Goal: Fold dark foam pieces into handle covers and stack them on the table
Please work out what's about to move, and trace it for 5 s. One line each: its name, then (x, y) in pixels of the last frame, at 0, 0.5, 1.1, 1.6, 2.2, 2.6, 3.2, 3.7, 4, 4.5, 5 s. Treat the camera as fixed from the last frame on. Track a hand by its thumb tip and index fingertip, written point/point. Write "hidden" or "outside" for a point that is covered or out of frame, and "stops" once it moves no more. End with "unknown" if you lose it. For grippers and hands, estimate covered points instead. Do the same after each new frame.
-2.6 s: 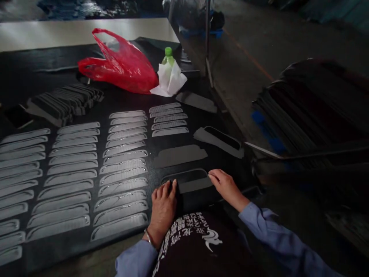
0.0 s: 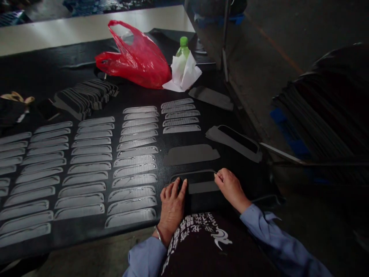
grey foam backing piece: (199, 186) (197, 186) (194, 185) (195, 184) (195, 184) (195, 185) (194, 187) (193, 188) (195, 185) (189, 180) (192, 176)
left hand: (179, 195)/(186, 181) (180, 193)/(183, 180) (175, 185)/(171, 175) (176, 184)/(171, 175) (176, 184)/(171, 175) (176, 184)/(171, 175) (177, 184)/(171, 175) (182, 191)/(180, 179) (191, 191)/(190, 176) (190, 187)/(188, 170) (192, 183)/(189, 167)
right hand: (216, 175)/(219, 179) (216, 175)/(219, 179) (216, 175)/(219, 179) (217, 175)/(219, 179) (217, 175)/(219, 179) (217, 175)/(219, 179) (217, 175)/(219, 179) (216, 175)/(219, 178) (217, 174)/(218, 176) (194, 192)/(192, 170) (195, 192)/(192, 170)

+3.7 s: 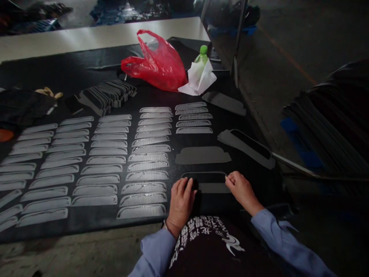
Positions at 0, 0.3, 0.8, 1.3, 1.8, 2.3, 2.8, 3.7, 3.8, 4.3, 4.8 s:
grey foam backing piece: (208, 186) (209, 185) (203, 185) (204, 183) (201, 184) (234, 141) (247, 147) stops
black strip with glued grey back: (205, 178) (206, 177) (202, 178) (202, 177) (199, 176) (236, 135) (246, 139) stops
grey foam backing piece: hidden hidden hidden hidden hidden (221, 169) (220, 168) (209, 177) (209, 177) (211, 177) (210, 181)
left hand: (193, 190)/(193, 178) (202, 191)/(202, 176) (201, 187)/(200, 170) (203, 184)/(201, 167) (179, 189)/(172, 175) (196, 189)/(192, 175) (202, 187)/(200, 173) (185, 206)/(184, 193) (185, 204)/(183, 191) (217, 189)/(215, 162) (217, 196)/(210, 168)
right hand: (227, 178)/(231, 181) (228, 177)/(229, 179) (205, 193)/(203, 171) (205, 193)/(203, 170) (210, 192)/(205, 170) (241, 148)/(245, 132) (217, 175)/(221, 156) (213, 148)/(209, 143) (210, 137)/(207, 134) (207, 134)/(208, 130) (206, 136)/(207, 131)

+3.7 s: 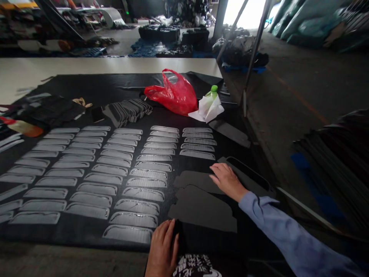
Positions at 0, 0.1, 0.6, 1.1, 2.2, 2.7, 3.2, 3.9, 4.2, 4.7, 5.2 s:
grey foam backing piece: (205, 208) (205, 208) (208, 208) (206, 213) (198, 213) (193, 213) (200, 212) (198, 213) stops
black strip with glued grey back: (197, 155) (197, 155) (196, 155) (196, 156) (157, 198) (185, 211) (198, 225) (196, 207) stops
left hand: (175, 238)/(176, 221) (175, 235)/(176, 219) (212, 224)/(213, 192) (211, 233)/(207, 197) (166, 217)/(159, 204) (164, 221)/(165, 208) (191, 228)/(198, 217) (182, 222)/(185, 210) (182, 219)/(184, 206) stops
right hand: (213, 176)/(209, 170) (211, 164)/(209, 160) (209, 159)/(211, 156) (208, 161)/(209, 157) (203, 229)/(203, 203) (204, 230)/(201, 214) (204, 231)/(199, 219) (208, 213)/(203, 203) stops

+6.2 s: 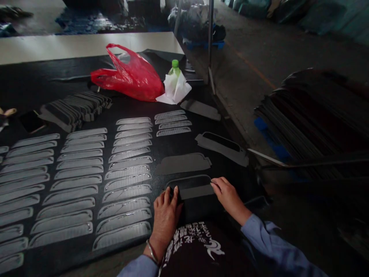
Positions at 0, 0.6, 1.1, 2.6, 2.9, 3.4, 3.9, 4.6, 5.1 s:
grey foam backing piece: (192, 190) (191, 189) (193, 190) (190, 192) (187, 192) (186, 190) (202, 155) (217, 145) (215, 149)
black strip with glued grey back: (189, 182) (189, 183) (190, 182) (184, 181) (182, 183) (182, 184) (205, 148) (217, 139) hidden
left hand: (177, 202)/(177, 187) (180, 201)/(177, 188) (188, 200)/(187, 184) (190, 189)/(180, 172) (170, 200)/(160, 185) (169, 211)/(160, 197) (172, 204)/(165, 191) (172, 205)/(166, 191) (182, 199)/(176, 182)
right hand: (213, 184)/(211, 183) (210, 182)/(211, 183) (210, 181)/(211, 182) (181, 170)/(176, 162) (184, 184)/(181, 173) (190, 197)/(182, 182) (209, 161)/(209, 146) (204, 148)/(206, 131) (188, 133)/(189, 129)

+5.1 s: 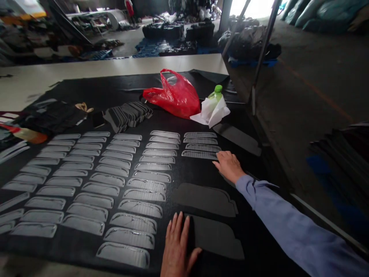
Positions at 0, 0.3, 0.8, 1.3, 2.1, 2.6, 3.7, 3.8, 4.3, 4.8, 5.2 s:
grey foam backing piece: (211, 236) (211, 236) (211, 236) (211, 236) (211, 236) (211, 236) (202, 231) (202, 231) (198, 237) stops
black strip with glued grey back: (199, 155) (200, 155) (199, 155) (197, 154) (187, 163) (180, 211) (230, 228) (231, 228) (199, 230) (196, 230) (196, 228)
left hand: (191, 242)/(188, 219) (191, 244)/(188, 220) (188, 245)/(186, 224) (182, 243)/(180, 228) (178, 240)/(176, 219) (185, 250)/(185, 226) (177, 240)/(177, 222) (177, 240)/(177, 222) (179, 247)/(181, 240) (179, 244)/(180, 231) (181, 241)/(181, 226)
right hand: (215, 162)/(217, 157) (213, 163)/(218, 159) (211, 162)/(213, 158) (210, 162)/(211, 156) (202, 183)/(203, 179) unknown

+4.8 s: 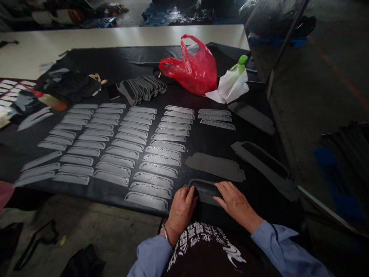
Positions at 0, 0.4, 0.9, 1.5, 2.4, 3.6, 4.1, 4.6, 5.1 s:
grey foam backing piece: (215, 167) (215, 167) (215, 167) (215, 167) (215, 167) (213, 163) (213, 161) (213, 158) (214, 158)
left hand: (194, 197)/(195, 188) (195, 196)/(195, 185) (195, 196)/(196, 185) (195, 196)/(201, 187) (196, 197)/(201, 188) (200, 199)/(205, 189) (199, 199)/(201, 190) (195, 200)/(195, 195) (194, 200)/(193, 190)
right hand: (217, 195)/(213, 187) (216, 194)/(213, 186) (216, 194)/(213, 186) (217, 195)/(214, 186) (235, 197)/(239, 201) (217, 175)/(217, 165) (198, 174)/(197, 161) (194, 172)/(193, 160) (210, 199)/(213, 179)

